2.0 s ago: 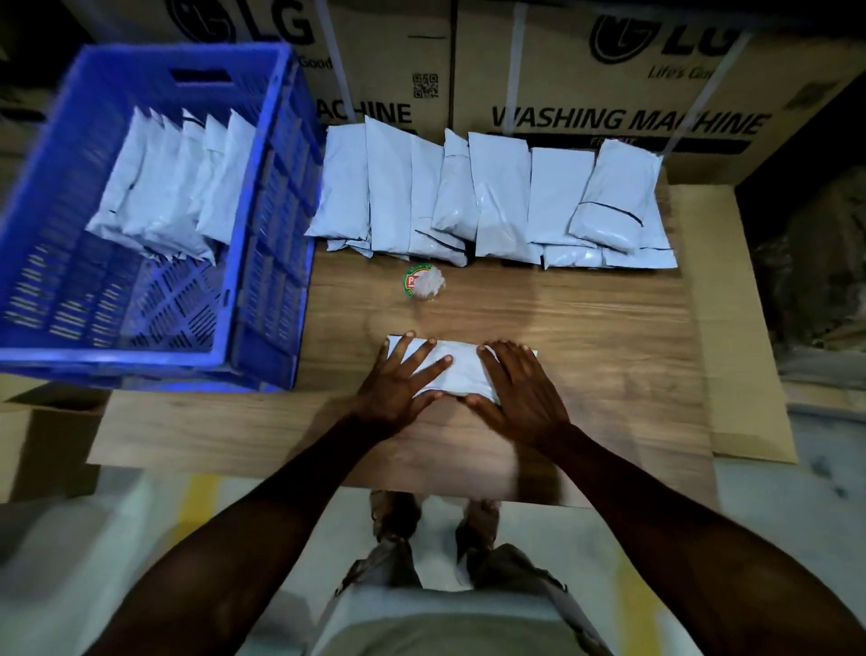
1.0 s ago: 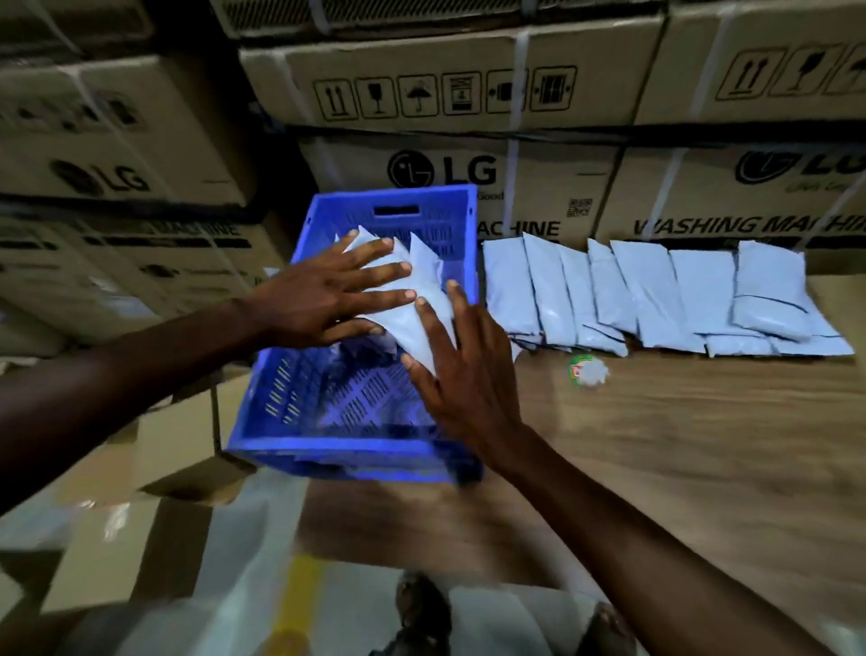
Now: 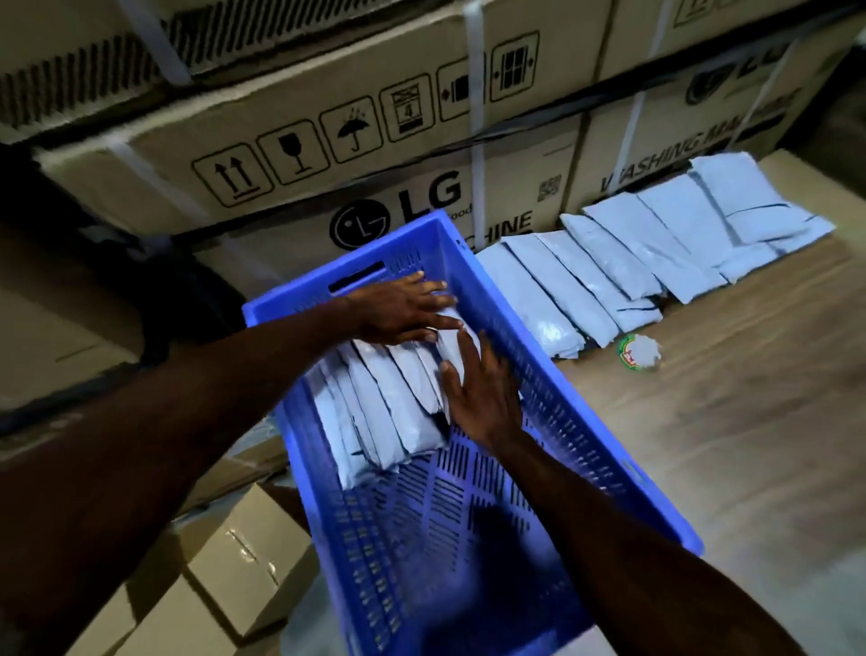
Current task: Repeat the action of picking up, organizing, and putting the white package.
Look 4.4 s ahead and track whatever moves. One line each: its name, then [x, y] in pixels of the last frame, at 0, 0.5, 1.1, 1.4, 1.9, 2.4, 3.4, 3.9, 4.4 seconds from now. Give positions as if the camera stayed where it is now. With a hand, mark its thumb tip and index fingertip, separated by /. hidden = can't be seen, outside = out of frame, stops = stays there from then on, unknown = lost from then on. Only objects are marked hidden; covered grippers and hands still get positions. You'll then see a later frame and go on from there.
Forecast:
white plastic mailer package: [457, 349] [448, 371] [430, 356] [425, 363] [418, 374] [408, 371] [432, 361] stops
left hand: [437, 337]/[445, 326] [437, 331]/[450, 316] [408, 353]/[417, 327] [404, 356]/[413, 337] [411, 341]/[421, 334] [408, 345]/[419, 333] [501, 403]/[499, 370] [818, 417]/[777, 377] [781, 311]/[765, 280]
right hand: [445, 365]/[463, 336] [430, 339]/[440, 317] [420, 364]/[435, 332] [416, 373]/[432, 341] [402, 373]/[423, 342] [399, 383]/[424, 344] [555, 416]/[559, 372] [848, 408]/[835, 359] [844, 299]/[849, 260]

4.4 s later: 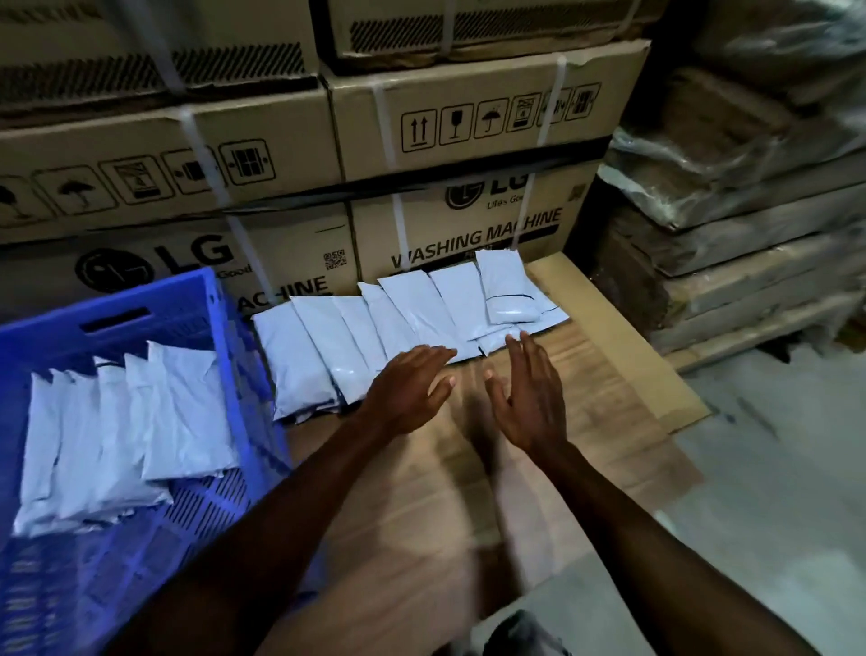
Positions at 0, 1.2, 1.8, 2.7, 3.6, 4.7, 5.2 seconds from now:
white mailer package with black stripe: [506, 287] [509, 274] [484, 384] [442, 479] [447, 478] [454, 475] [448, 479]
left hand: [449, 378]/[451, 351] [500, 277]/[504, 265] [475, 398]/[466, 373] [423, 492]/[406, 462] [424, 499]/[410, 467] [453, 473]/[441, 444] [424, 491]/[409, 464]
right hand: [494, 371]/[511, 342] [500, 300]/[508, 286] [505, 408]/[499, 364] [463, 489]/[451, 446] [443, 492]/[433, 455] [468, 468]/[458, 434] [448, 493]/[437, 455]

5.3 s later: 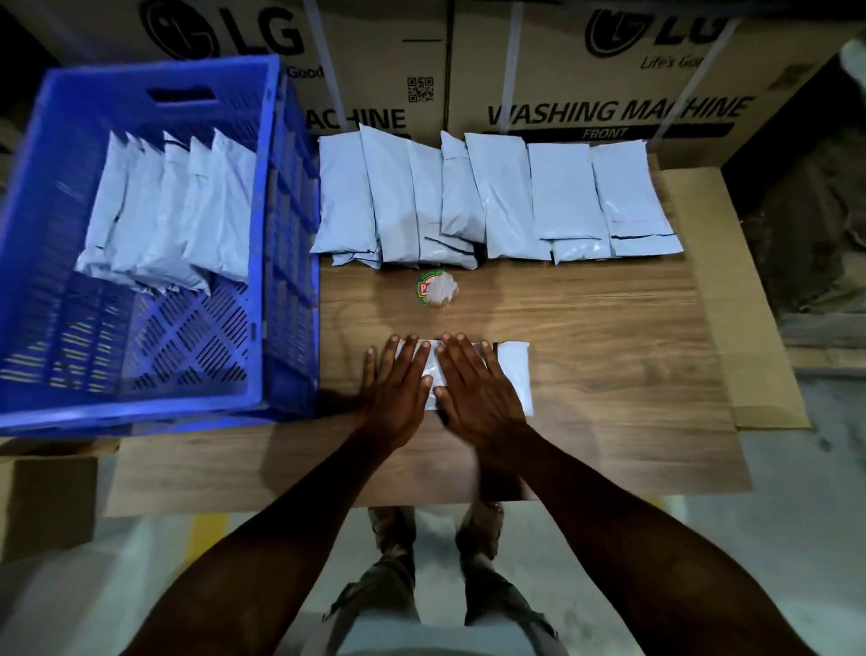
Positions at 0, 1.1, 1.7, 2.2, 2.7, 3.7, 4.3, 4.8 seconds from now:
white mailer package with black stripe: [457, 377] [463, 373] [468, 372] [406, 298] [140, 220] [278, 216] stops
left hand: [425, 377]/[421, 347] [455, 380]/[454, 347] [451, 410]/[455, 361] [366, 332]/[388, 273] [39, 228]/[95, 174] [237, 176]/[273, 178] [240, 175]/[282, 178] [237, 185]/[280, 192]
right hand: [443, 385]/[446, 348] [479, 383]/[486, 342] [482, 402]/[496, 354] [419, 339]/[454, 272] [113, 292]/[178, 223] [243, 212]/[287, 218] [246, 207]/[286, 208] [227, 215]/[273, 213]

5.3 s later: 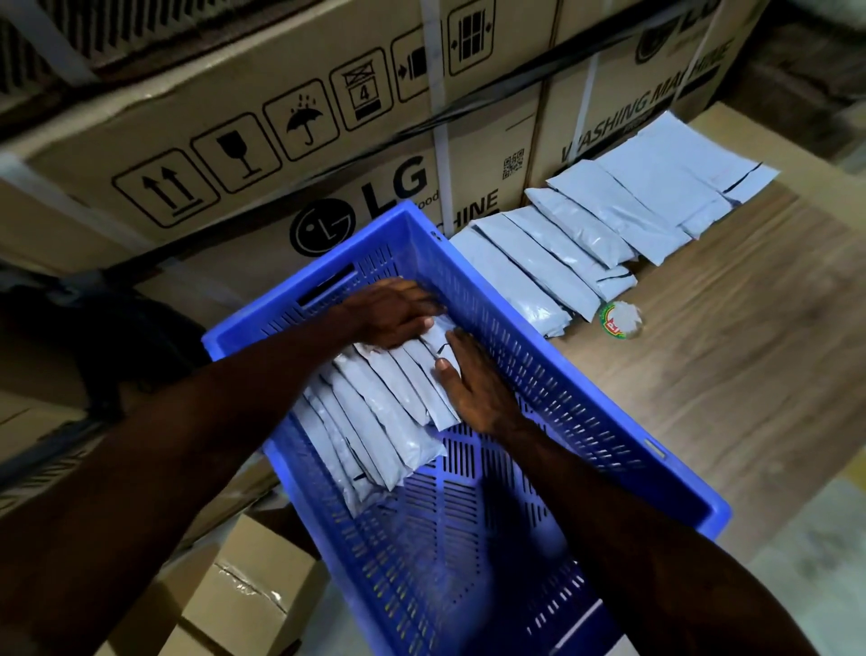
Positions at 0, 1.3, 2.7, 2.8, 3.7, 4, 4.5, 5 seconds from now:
white mailer package with black stripe: [440, 345] [435, 349] [446, 328] stops
flat white mailer package: [656, 180] [656, 180] [656, 180] [656, 180] [656, 180] [656, 180] [654, 174] [685, 163]
left hand: [432, 320]/[439, 308] [423, 331]/[430, 314] [760, 472]/[716, 418] [864, 456]/[816, 400] [730, 190]/[711, 175] [662, 169]/[657, 154] [636, 178]/[636, 169] [683, 158]/[668, 167]
right hand: [442, 364]/[452, 335] [428, 378]/[448, 342] [814, 417]/[821, 348] outside [759, 196]/[756, 167] [686, 190]/[686, 167] [657, 199]/[653, 184] [708, 189]/[697, 171]

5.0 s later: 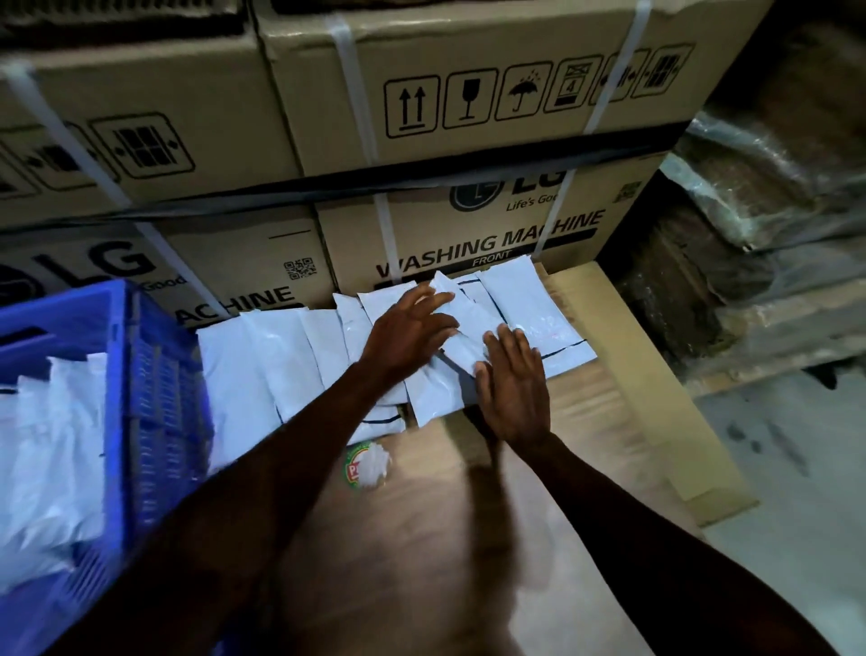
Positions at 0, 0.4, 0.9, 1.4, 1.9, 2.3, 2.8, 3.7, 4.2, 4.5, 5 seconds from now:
flat white mailer package: [468, 329] [439, 501] [443, 588] [442, 577] [443, 576] [441, 579] [452, 575] [447, 579] stops
left hand: [453, 327]/[451, 327] [423, 520]/[424, 507] [414, 630]/[401, 588] [411, 590]/[394, 545] [411, 588]/[395, 544] [411, 590]/[396, 544] [450, 574]/[435, 530] [427, 579]/[411, 535] [411, 589]/[393, 544] [412, 587]/[395, 543] [444, 630]/[418, 567]
right hand: [485, 364]/[491, 338] [457, 515]/[466, 465] [469, 596]/[457, 546] [433, 585]/[425, 535] [435, 582]/[427, 533] [435, 585]/[426, 534] [474, 567]/[472, 516] [459, 573]/[451, 521] [434, 580]/[429, 527] [434, 579]/[428, 527] [460, 627]/[457, 542]

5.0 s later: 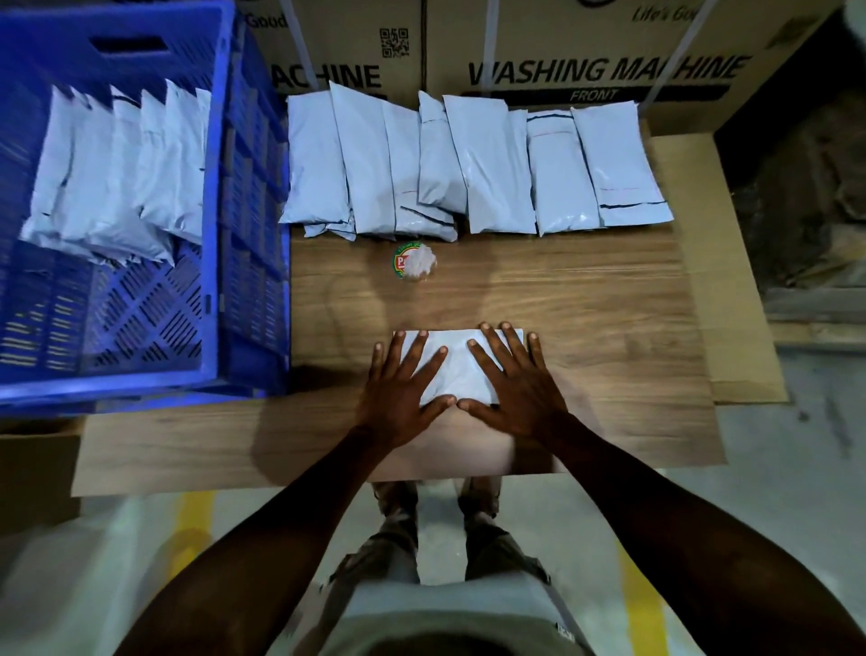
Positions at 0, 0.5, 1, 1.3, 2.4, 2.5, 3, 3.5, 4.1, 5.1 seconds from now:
flat white mailer package: [459, 367] [462, 366] [462, 363] [455, 365] outside outside [169, 137] [219, 159] [218, 169] [207, 174]
left hand: [449, 397]/[438, 349] [452, 399]/[454, 385] [457, 382]/[458, 374] [446, 404]/[439, 360] outside outside [129, 120]/[172, 113] [208, 129]/[251, 136] [219, 142]/[259, 149] [195, 142]/[236, 156]
right hand: [463, 400]/[477, 341] [480, 390]/[496, 347] [497, 384]/[493, 345] [501, 396]/[487, 348] outside/[46, 200] outside/[65, 183] [130, 161]/[206, 174] [198, 164]/[243, 171] [164, 162]/[233, 149] [174, 171]/[224, 163]

